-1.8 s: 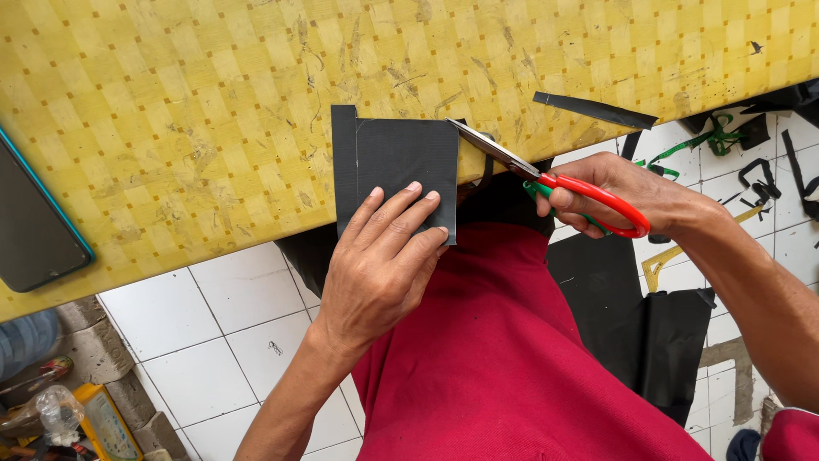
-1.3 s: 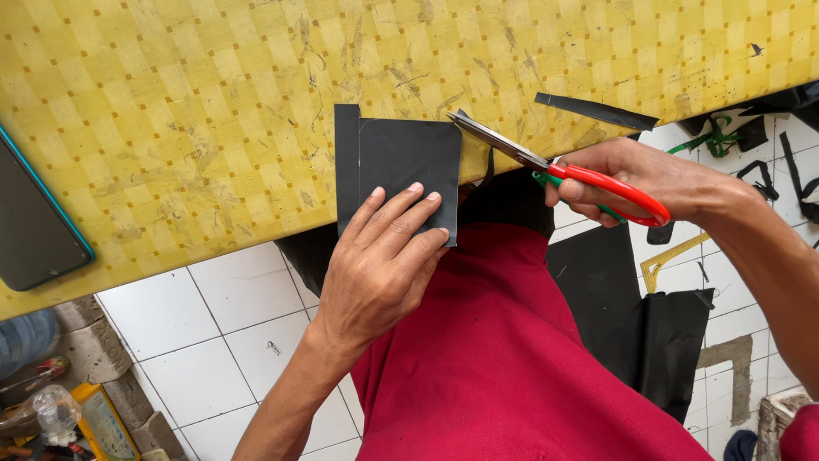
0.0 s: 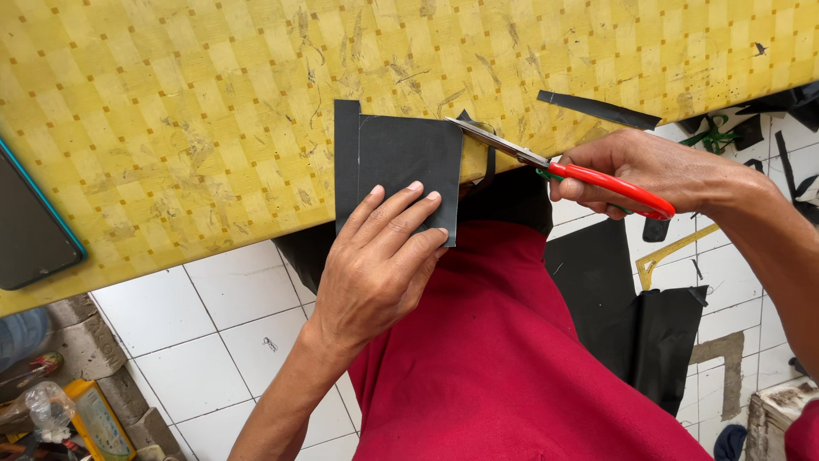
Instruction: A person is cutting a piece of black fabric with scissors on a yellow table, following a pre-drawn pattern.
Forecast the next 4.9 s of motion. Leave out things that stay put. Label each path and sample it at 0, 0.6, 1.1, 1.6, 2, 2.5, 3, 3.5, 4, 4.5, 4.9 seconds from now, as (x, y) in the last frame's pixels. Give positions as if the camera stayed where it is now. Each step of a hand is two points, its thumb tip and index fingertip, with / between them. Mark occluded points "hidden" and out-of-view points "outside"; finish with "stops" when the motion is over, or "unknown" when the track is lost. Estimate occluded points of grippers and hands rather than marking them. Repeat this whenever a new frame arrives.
black fabric piece with marked line: (398, 174) (398, 174) (397, 174) (384, 155) (375, 147) (375, 154) (375, 155) (374, 158) (414, 116) (408, 118) (404, 117)
scissors with red and green handles: (553, 168) (555, 166) (563, 168) (591, 263) (538, 231) (516, 219) (490, 204) (499, 207) (547, 210) (598, 158) outside
long black fabric strip: (599, 110) (599, 110) (599, 110) (596, 117) (615, 121) (615, 121) (615, 121) (615, 121) (615, 121) (615, 121) (603, 111)
thin black fabric offcut: (491, 156) (491, 156) (498, 152) (567, 143) hidden hidden hidden hidden hidden hidden hidden
left hand: (441, 240)/(440, 238) (441, 240)/(441, 237) (441, 240)/(440, 235) (403, 235)/(395, 250) (453, 211)/(441, 171) (432, 195)/(440, 197) (425, 200)/(439, 200) (424, 199)/(438, 199) (415, 136)/(389, 112) (414, 134)/(380, 99) (413, 136)/(379, 102)
right hand: (560, 191)/(558, 209) (557, 191)/(596, 206) (564, 193)/(575, 211) (577, 274)/(565, 268) (535, 247)/(518, 255) (519, 232)/(496, 253) (493, 214)/(477, 239) (503, 220)/(485, 240) (542, 227)/(519, 239) (569, 203)/(610, 192) (607, 58)/(668, 14)

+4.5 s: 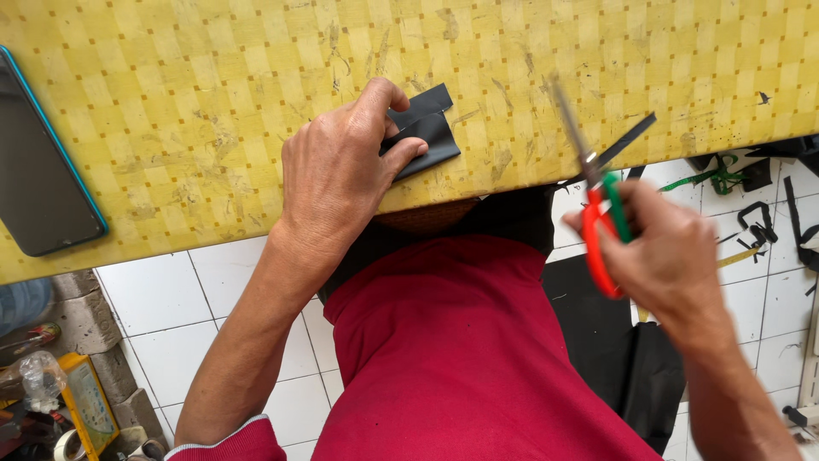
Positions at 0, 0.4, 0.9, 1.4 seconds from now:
black fabric piece with marked line: (418, 132) (415, 131) (412, 130) (380, 137)
scissors with red and green handles: (595, 187) (641, 34) stops
long black fabric strip: (626, 140) (606, 143) (613, 139) (613, 139)
left hand: (422, 148)/(394, 113) (422, 149)/(393, 115) (420, 148)/(391, 116) (429, 174)/(440, 145)
right hand: (565, 227)/(606, 220) (613, 94)/(675, 58) (440, 200)/(432, 161) (436, 186)/(435, 165)

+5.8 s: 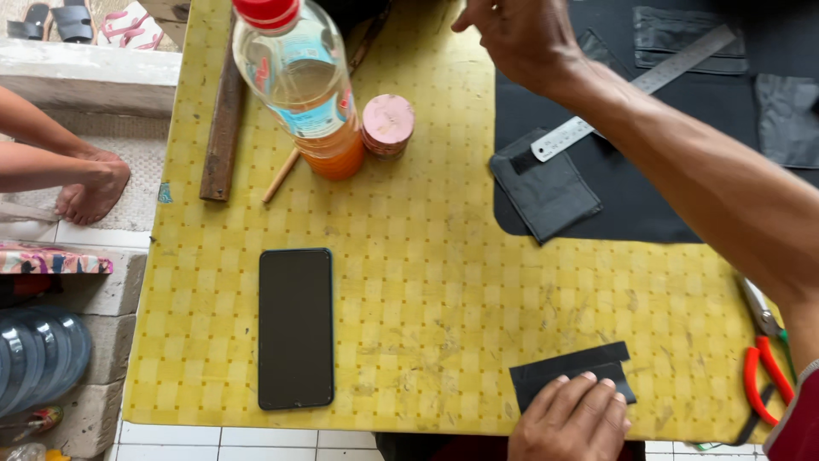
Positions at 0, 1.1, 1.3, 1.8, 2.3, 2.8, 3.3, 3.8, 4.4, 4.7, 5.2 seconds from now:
black fabric piece with marked line: (571, 374) (568, 369) (566, 369) (560, 367) stops
thin brass marking tool: hidden (765, 459) (694, 431) (676, 428) (675, 428) (672, 425) (673, 429) (745, 408) (669, 375) stops
left hand: (629, 412)/(621, 402) outside/(645, 415) outside/(645, 411) (661, 446)/(644, 406) (660, 448)/(644, 407) (664, 454)/(644, 407) (664, 455)/(643, 406) stops
right hand: (483, 2)/(466, 30) (739, 436)/(715, 411) (699, 447)/(669, 427) (679, 442)/(649, 424) (673, 438)/(648, 427) (674, 439)/(647, 427) (672, 435)/(648, 423) (715, 400)/(689, 379) (648, 374)/(655, 375) stops

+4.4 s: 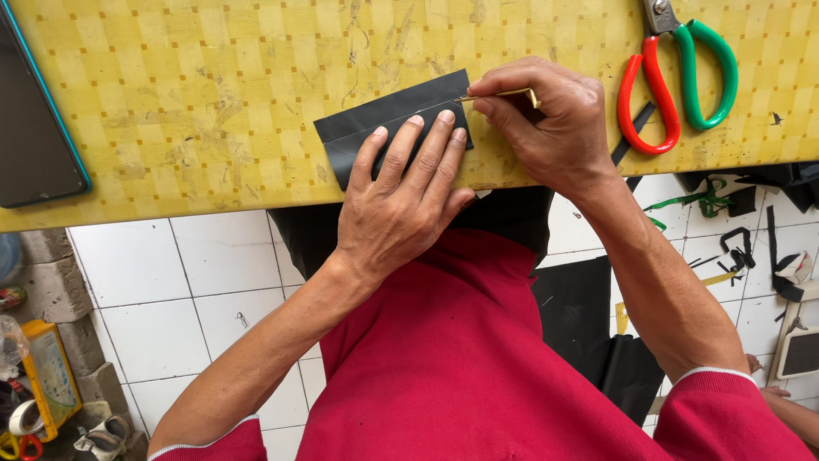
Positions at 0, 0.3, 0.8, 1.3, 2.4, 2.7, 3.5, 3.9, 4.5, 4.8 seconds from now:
black fabric piece with marked line: (393, 124) (394, 125) (394, 124) (392, 124) (392, 122) (394, 122) (397, 147) (395, 158) (410, 177) (412, 180)
scissors with red and green handles: (665, 38) (665, 38) (665, 38) (665, 38) (665, 38) (665, 38) (665, 38) (727, 54) (535, 252) (504, 250)
thin brass marking tool: (502, 93) (499, 94) (499, 96) (503, 96) (508, 98) (549, 97) (553, 73) stops
left hand: (477, 191)/(460, 131) (476, 189)/(460, 132) (476, 188)/(460, 131) (477, 185)/(461, 132) (476, 181)/(460, 131) (481, 189)/(466, 138) (412, 203)/(427, 207) (401, 256)/(400, 233) (422, 226)/(444, 232) (428, 230)/(444, 227)
right hand: (474, 95)/(479, 94) (472, 96)/(473, 95) (472, 94)/(476, 96) (477, 94)/(481, 98) (483, 94)/(485, 99) (526, 55)/(517, 45) (654, 111)/(697, 67) (707, 116)/(717, 76) (564, 293)/(505, 272) (520, 289)/(476, 275)

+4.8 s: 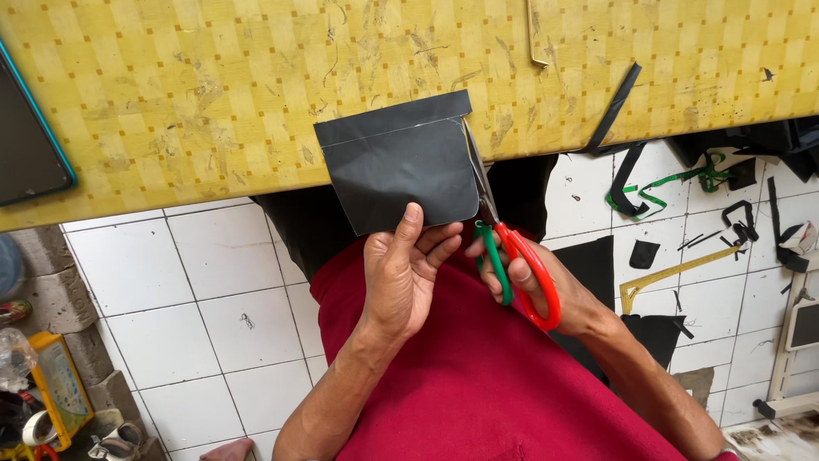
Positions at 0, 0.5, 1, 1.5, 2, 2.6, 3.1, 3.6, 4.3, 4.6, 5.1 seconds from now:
scissors with red and green handles: (495, 225) (495, 220) (495, 218) (494, 219) (494, 217) (492, 216) (492, 216) (496, 214) (506, 210) stops
left hand: (418, 212)/(434, 207) (420, 217)/(434, 209) (416, 217)/(430, 210) (415, 215)/(429, 210) (417, 215)/(431, 210) (416, 214)/(430, 209) (414, 214)/(428, 210) (411, 216)/(423, 214) (404, 210)/(415, 209) (403, 212)/(414, 212) (395, 209)/(405, 209)
right hand: (512, 263)/(470, 255) (507, 255)/(473, 249) (502, 255)/(474, 249) (500, 255)/(475, 249) (499, 255)/(474, 248) (498, 252)/(473, 248) (499, 248)/(473, 248) (505, 243)/(481, 247) (519, 236)/(493, 244) stops

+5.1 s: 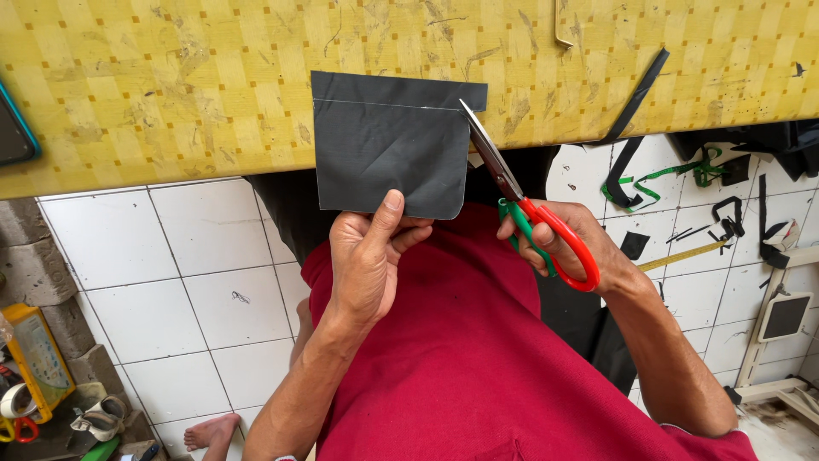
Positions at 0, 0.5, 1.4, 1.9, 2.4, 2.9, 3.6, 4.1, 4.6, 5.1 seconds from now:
black fabric piece with marked line: (394, 145) (390, 143) (379, 137) (376, 131) (364, 126) (360, 131) (361, 138) stops
scissors with red and green handles: (521, 201) (522, 200) (528, 203) (530, 205) (513, 227) (488, 255) (485, 254) stops
left hand: (400, 197)/(410, 197) (392, 195)/(401, 197) (373, 191)/(382, 190) (359, 184)/(369, 189) (321, 178)/(335, 185) (420, 184)/(428, 176) (419, 181)/(422, 177) (414, 181)/(423, 176) (416, 184)/(423, 179) (417, 187)/(424, 187)
right hand: (536, 227)/(506, 238) (539, 227)/(512, 237) (540, 230)/(526, 244) (540, 231)/(528, 247) (522, 255)/(506, 260) (488, 290)/(474, 280) (485, 291)/(470, 278) stops

